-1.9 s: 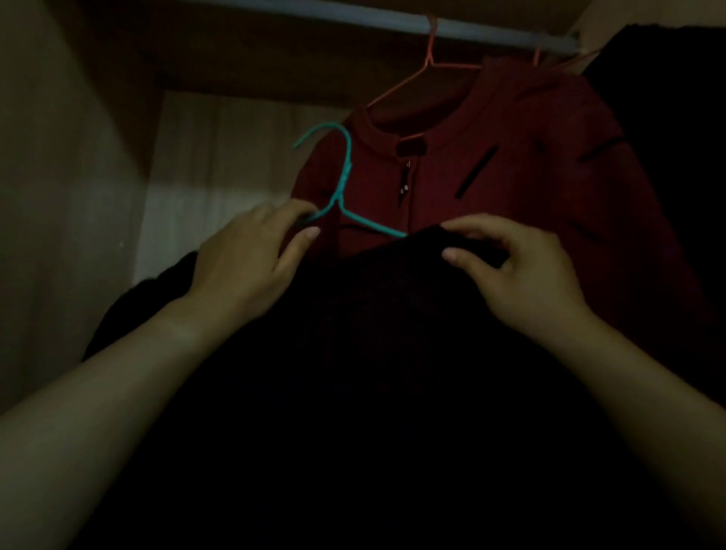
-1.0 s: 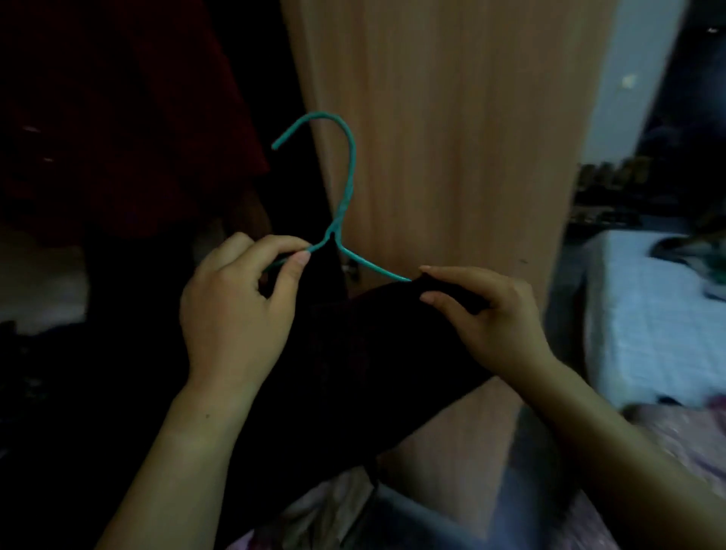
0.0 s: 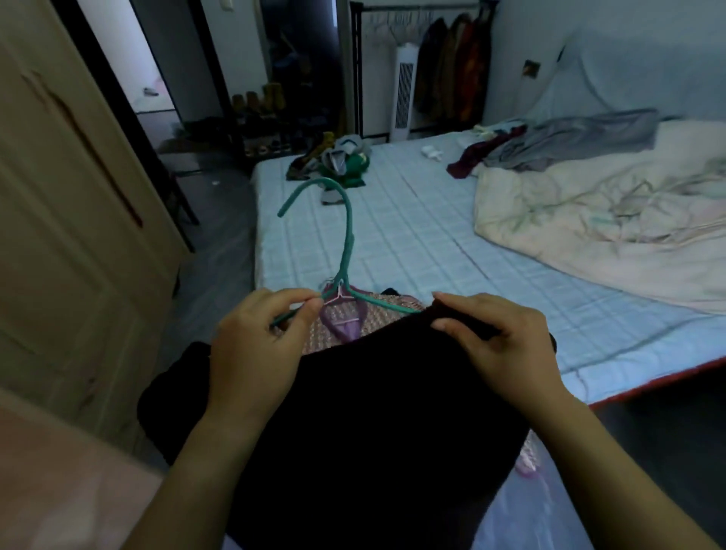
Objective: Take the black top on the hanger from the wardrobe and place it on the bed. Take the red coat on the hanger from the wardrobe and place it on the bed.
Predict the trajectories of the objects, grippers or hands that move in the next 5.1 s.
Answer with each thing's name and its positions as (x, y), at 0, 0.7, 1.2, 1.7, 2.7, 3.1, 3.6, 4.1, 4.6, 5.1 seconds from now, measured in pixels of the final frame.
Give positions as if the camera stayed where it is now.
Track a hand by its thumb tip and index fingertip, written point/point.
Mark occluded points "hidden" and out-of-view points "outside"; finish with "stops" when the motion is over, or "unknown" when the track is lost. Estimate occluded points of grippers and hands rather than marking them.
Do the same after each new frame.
dark top on teal hanger: (369, 442) (353, 345) (322, 362) stops
left hand: (317, 303)/(319, 299) (330, 275)/(323, 264) (287, 340)/(271, 353) outside unknown
right hand: (437, 320)/(435, 296) (370, 263)/(377, 251) (319, 328)/(315, 319) outside/(53, 533) unknown

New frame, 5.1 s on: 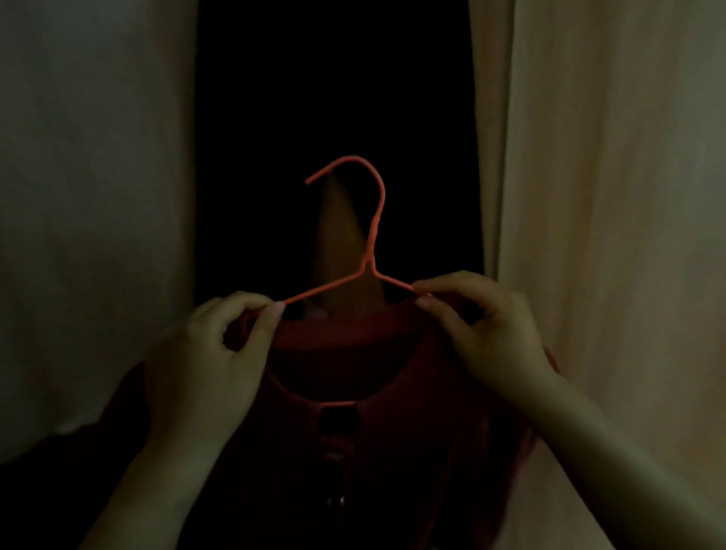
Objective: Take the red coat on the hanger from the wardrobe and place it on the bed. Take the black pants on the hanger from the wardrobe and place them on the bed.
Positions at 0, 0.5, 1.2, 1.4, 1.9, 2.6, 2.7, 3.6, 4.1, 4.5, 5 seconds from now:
red coat on orange hanger: (340, 465) outside hidden hidden hidden outside stops
left hand: (288, 299)/(283, 311) outside unknown
right hand: (418, 299)/(412, 285) outside unknown

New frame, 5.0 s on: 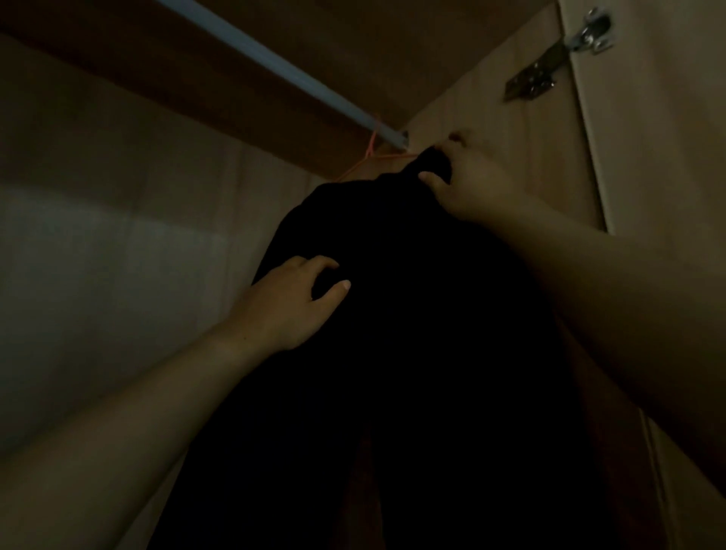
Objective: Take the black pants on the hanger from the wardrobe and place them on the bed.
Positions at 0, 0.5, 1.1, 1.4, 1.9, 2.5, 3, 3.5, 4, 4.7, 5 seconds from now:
black pants on orange hanger: (380, 363) (372, 329) (355, 320) (329, 420) outside hidden hidden hidden hidden hidden hidden
left hand: (349, 280)/(342, 262) (325, 247)/(323, 229) (287, 200)/(284, 175) (277, 253)/(271, 214) outside unknown
right hand: (421, 171)/(436, 145) (414, 160)/(424, 149) (425, 131)/(425, 125) (418, 263)/(419, 256) outside unknown

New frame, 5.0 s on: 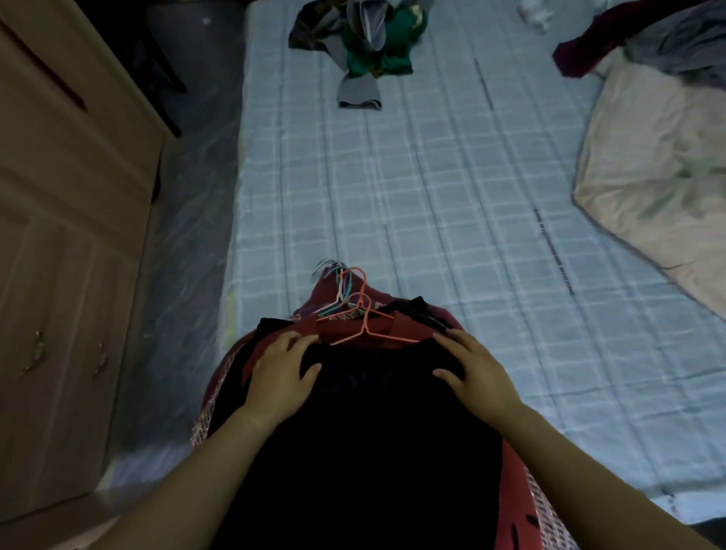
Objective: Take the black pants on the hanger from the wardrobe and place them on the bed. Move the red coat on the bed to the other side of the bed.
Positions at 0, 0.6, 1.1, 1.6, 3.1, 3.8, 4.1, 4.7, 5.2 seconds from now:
red coat on orange hanger: (516, 499) (516, 499) (516, 499) (516, 499) (516, 499) (516, 499) (516, 499) (368, 461) (377, 473)
black pants on orange hanger: (369, 454) (370, 465) (368, 480) outside (628, 375) (610, 345) stops
left hand: (317, 364)/(312, 335) (321, 362)/(318, 347) (305, 483)/(309, 446) outside outside (617, 359)/(561, 344) (449, 369)/(413, 357) (310, 329)/(305, 327) (361, 357)/(353, 353)
right hand: (435, 369)/(434, 332) (431, 356)/(437, 334) (481, 465)/(478, 447) outside outside (653, 331)/(625, 306) (520, 353)/(501, 330) (413, 339)/(413, 324) (471, 366)/(468, 361)

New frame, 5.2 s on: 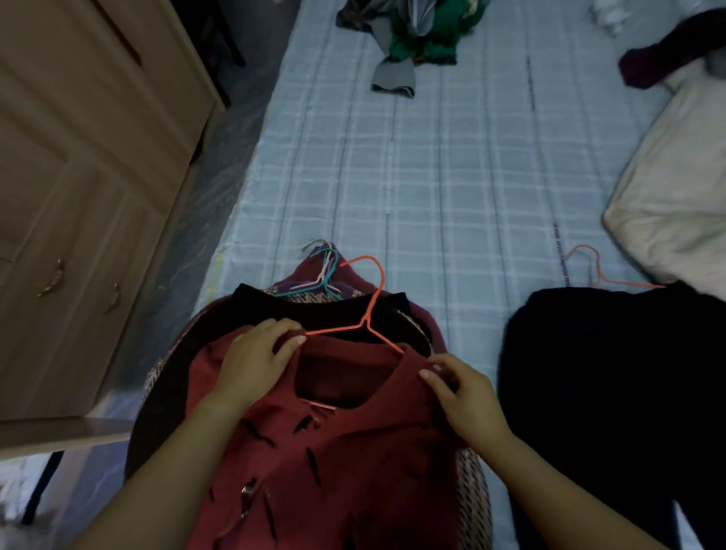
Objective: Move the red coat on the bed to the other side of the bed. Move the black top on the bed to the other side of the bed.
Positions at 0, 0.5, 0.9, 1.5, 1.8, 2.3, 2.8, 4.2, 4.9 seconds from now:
red coat on orange hanger: (329, 465) outside outside outside outside outside outside stops
left hand: (302, 336)/(301, 332) outside unknown
right hand: (420, 372)/(419, 367) outside unknown

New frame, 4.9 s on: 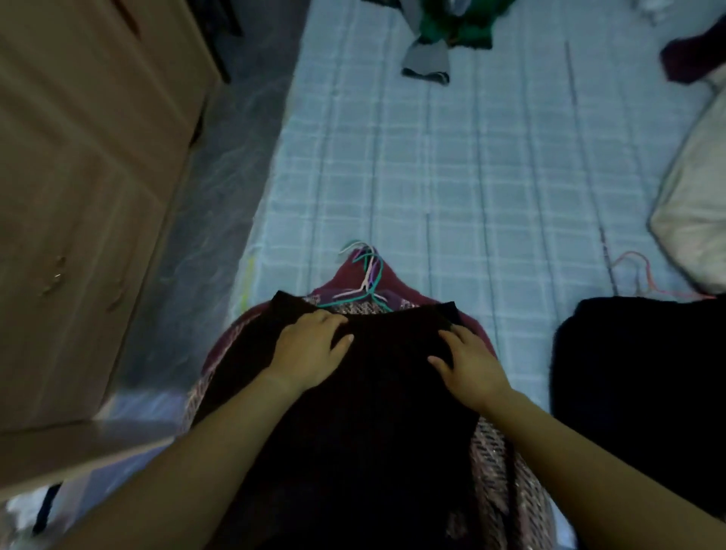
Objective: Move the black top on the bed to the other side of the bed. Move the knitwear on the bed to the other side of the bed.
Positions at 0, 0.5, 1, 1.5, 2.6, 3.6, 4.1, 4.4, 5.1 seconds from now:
dark top on teal hanger: (357, 437) (349, 421) (352, 500) outside (703, 479) (635, 392) stops
purple-trimmed knit cardigan on hanger: (505, 482) (505, 482) (505, 482) (505, 482) (505, 482) (505, 482) (351, 421) (348, 423) (367, 479)
left hand: (350, 335)/(343, 319) (345, 307)/(340, 309) (422, 450)/(415, 460) unknown
right hand: (430, 354)/(442, 327) (437, 351)/(459, 328) (513, 486)/(538, 431) outside outside (664, 414)/(633, 371) (421, 327)/(422, 316) (413, 320)/(416, 316) (512, 446)/(508, 419)

